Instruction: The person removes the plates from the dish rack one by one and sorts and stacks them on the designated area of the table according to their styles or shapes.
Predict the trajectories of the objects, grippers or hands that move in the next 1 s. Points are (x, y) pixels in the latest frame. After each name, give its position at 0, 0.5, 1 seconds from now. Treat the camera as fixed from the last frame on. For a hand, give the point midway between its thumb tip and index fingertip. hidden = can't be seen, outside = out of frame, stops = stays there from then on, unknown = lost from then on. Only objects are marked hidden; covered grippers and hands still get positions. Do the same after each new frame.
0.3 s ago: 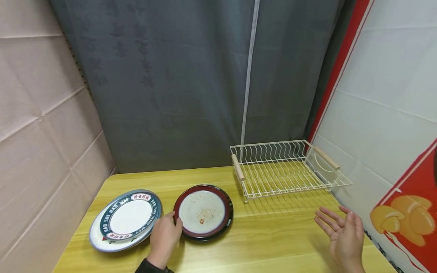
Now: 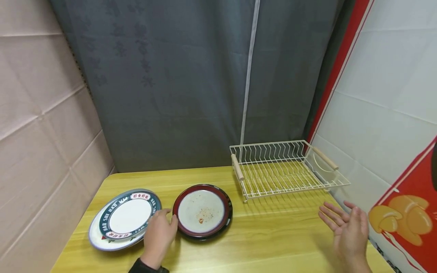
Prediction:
left hand: (171, 216) (154, 203) (157, 194)
right hand: (356, 205) (355, 182) (328, 173)

